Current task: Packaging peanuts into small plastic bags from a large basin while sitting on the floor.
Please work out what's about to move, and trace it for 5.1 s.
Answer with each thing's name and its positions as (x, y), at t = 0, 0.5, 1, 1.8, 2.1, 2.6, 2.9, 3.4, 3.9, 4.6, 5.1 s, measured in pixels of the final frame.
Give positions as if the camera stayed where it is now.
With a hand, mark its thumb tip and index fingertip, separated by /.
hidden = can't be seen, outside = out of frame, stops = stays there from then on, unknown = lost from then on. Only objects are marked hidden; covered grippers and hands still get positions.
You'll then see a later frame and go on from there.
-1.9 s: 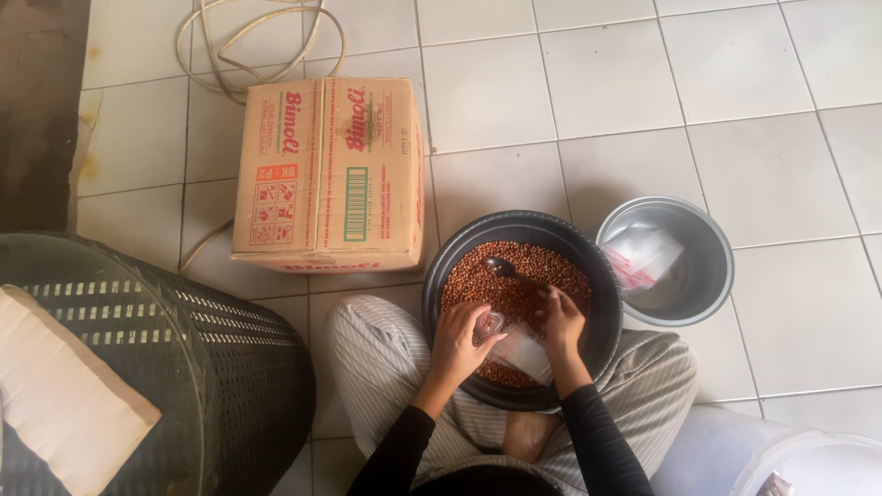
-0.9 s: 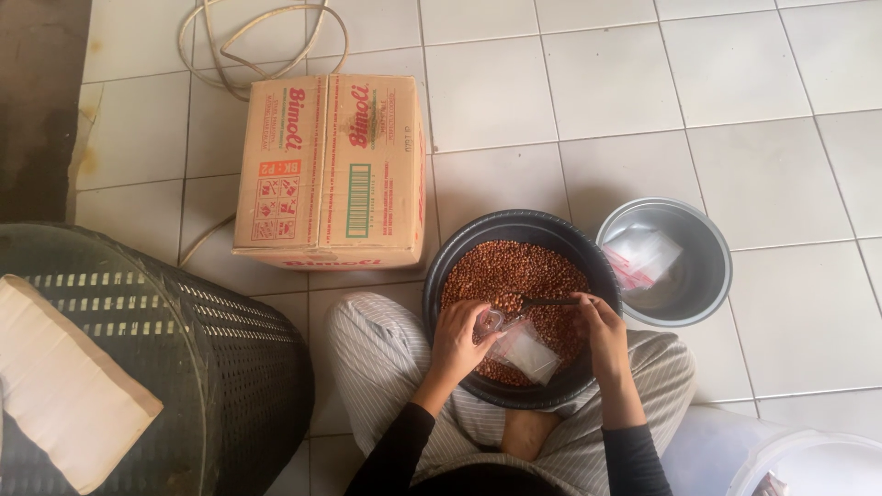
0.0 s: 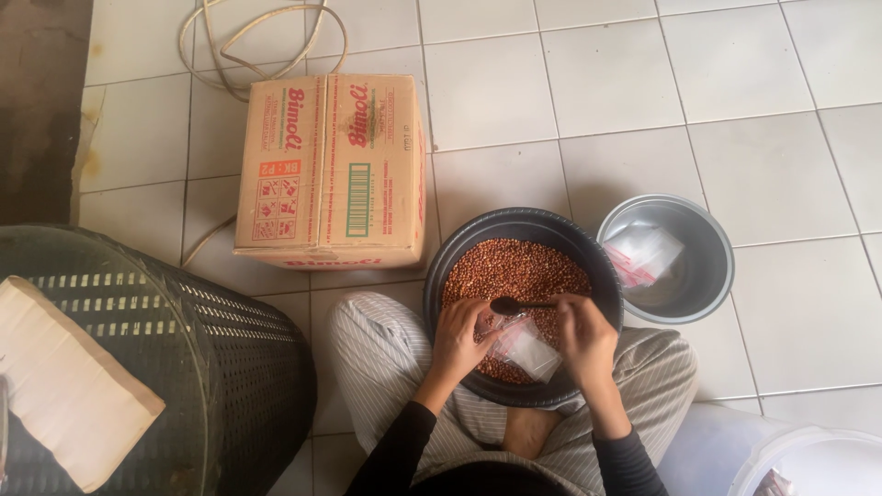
dark metal spoon: (528, 306) (545, 272) (514, 297) (531, 310) (511, 317) (546, 296) (545, 284) (523, 302) (538, 299) (523, 312) (555, 294)
left hand: (504, 330)/(489, 304) (504, 333)/(490, 304) (504, 333)/(490, 304) (505, 332)/(489, 304) (507, 332)/(490, 305) (507, 333)/(490, 304) (505, 332)/(490, 304) (504, 332)/(490, 305) (504, 332)/(489, 304) (505, 333)/(489, 304) (486, 324)/(485, 301)
right hand: (563, 306)/(558, 305) (581, 287)/(577, 281) (544, 301)/(538, 298) (579, 299)/(567, 299) (526, 314)/(524, 309) (570, 300)/(564, 296) (579, 289)/(577, 282) (547, 300)/(544, 299) (584, 292)/(574, 291) (556, 300)/(551, 297) (602, 302)/(591, 294)

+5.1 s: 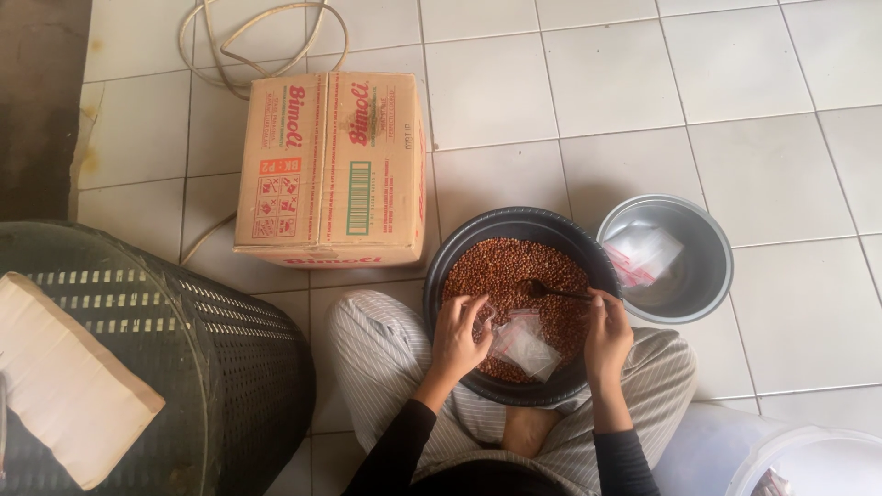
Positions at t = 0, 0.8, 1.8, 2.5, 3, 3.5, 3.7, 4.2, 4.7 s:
small clear plastic bag: (482, 325) (491, 331) (502, 335) (753, 415) outside hidden hidden hidden hidden
small clear plastic bag: hidden hidden hidden hidden hidden hidden hidden (535, 315) (547, 332)
left hand: (486, 322)/(485, 299) (477, 319)/(484, 315) (502, 334)/(500, 311) (759, 446)/(758, 384) outside outside (772, 471)/(799, 448) (527, 330)/(518, 310) (548, 322)/(541, 302)
right hand: (602, 300)/(591, 292) (497, 317)/(501, 296) (513, 318)/(514, 316) (722, 429)/(775, 418) outside outside (720, 444)/(756, 416) (540, 333)/(551, 308) (558, 335)/(544, 342)

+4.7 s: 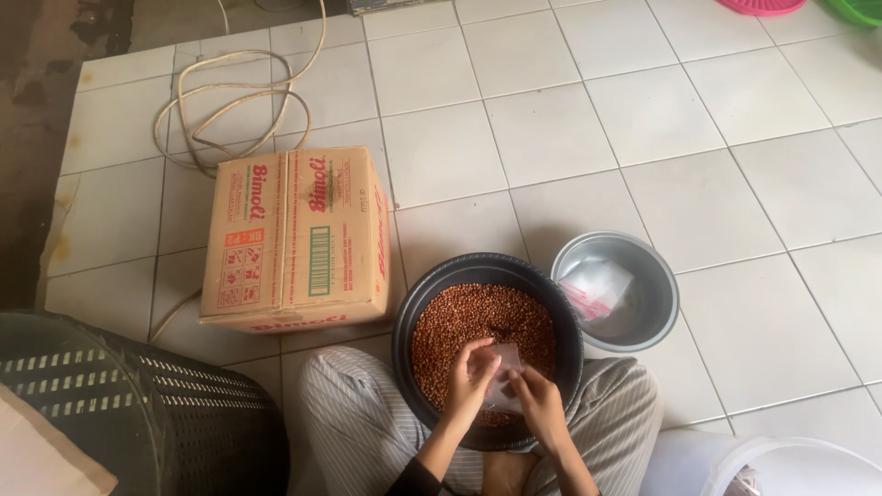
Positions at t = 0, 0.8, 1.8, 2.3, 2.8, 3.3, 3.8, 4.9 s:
dark metal spoon: (504, 334) (504, 334) (504, 334) (504, 334) (504, 334) (504, 334) (504, 334) (519, 313)
small clear plastic bag: (502, 372) (491, 468) (498, 441) (507, 452) (542, 453) (508, 447) (487, 426) (456, 363)
left hand: (500, 362)/(493, 343) (503, 432)/(500, 435) (501, 418)/(498, 418) (487, 421)/(518, 411) (515, 422)/(529, 423) (500, 399)/(529, 390) (491, 399)/(513, 424) (470, 369)/(456, 345)
right hand: (512, 373)/(501, 382) (504, 446)/(501, 445) (500, 426)/(498, 422) (501, 429)/(499, 432) (545, 419)/(545, 433) (510, 410)/(510, 401) (506, 421)/(500, 401) (531, 309)/(527, 304)

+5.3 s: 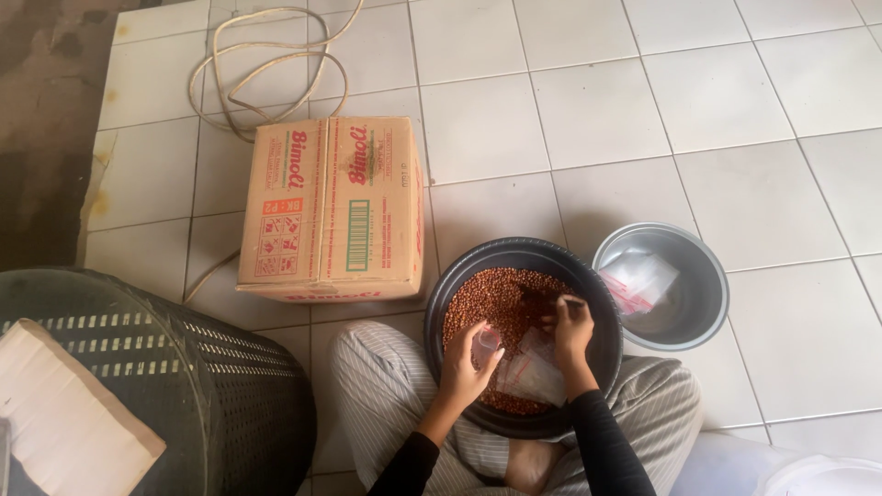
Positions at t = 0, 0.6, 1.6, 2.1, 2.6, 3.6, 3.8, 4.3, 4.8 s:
dark metal spoon: (551, 302) (539, 333) (521, 353) (557, 315) (541, 322) (546, 329) stops
small clear plastic bag: (485, 346) (483, 346) (502, 361) (499, 351) stops
left hand: (500, 349)/(486, 322) (500, 349)/(483, 320) (517, 364)/(504, 334) (510, 355)/(501, 331) stops
right hand: (561, 299)/(562, 297) (560, 332)/(559, 328) (526, 354)/(526, 344) (583, 322)/(584, 317) (560, 321)/(560, 323) (573, 330)/(574, 326) stops

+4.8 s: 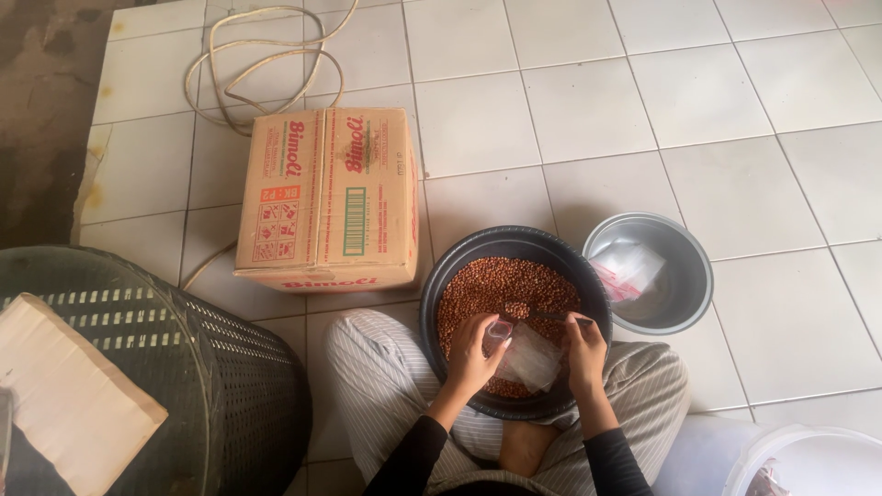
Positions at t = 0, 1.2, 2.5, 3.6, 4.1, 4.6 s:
dark metal spoon: (542, 316) (508, 331) (508, 308) (544, 307) (538, 316) (527, 326)
right hand: (571, 316)/(572, 313) (500, 344)/(499, 339) (513, 307)/(514, 305) (571, 313)/(570, 313) (569, 316)/(568, 316) (546, 323)/(546, 316)

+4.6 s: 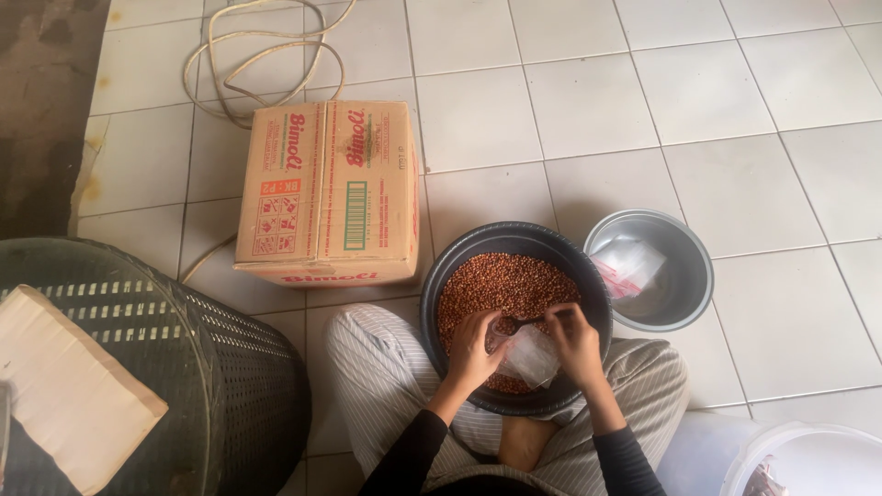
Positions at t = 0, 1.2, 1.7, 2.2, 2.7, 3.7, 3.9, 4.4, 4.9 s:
dark metal spoon: (528, 321) (548, 276) (504, 291) (536, 294) (531, 303) (508, 329) (508, 330) (551, 286) (520, 308)
right hand: (547, 318)/(548, 312) (573, 288)/(576, 289) (512, 292)/(514, 291) (554, 297)/(554, 298) (558, 305)/(556, 307) (508, 335)/(505, 327) (509, 335)/(506, 328) (572, 290)/(569, 284) (528, 307)/(524, 304)

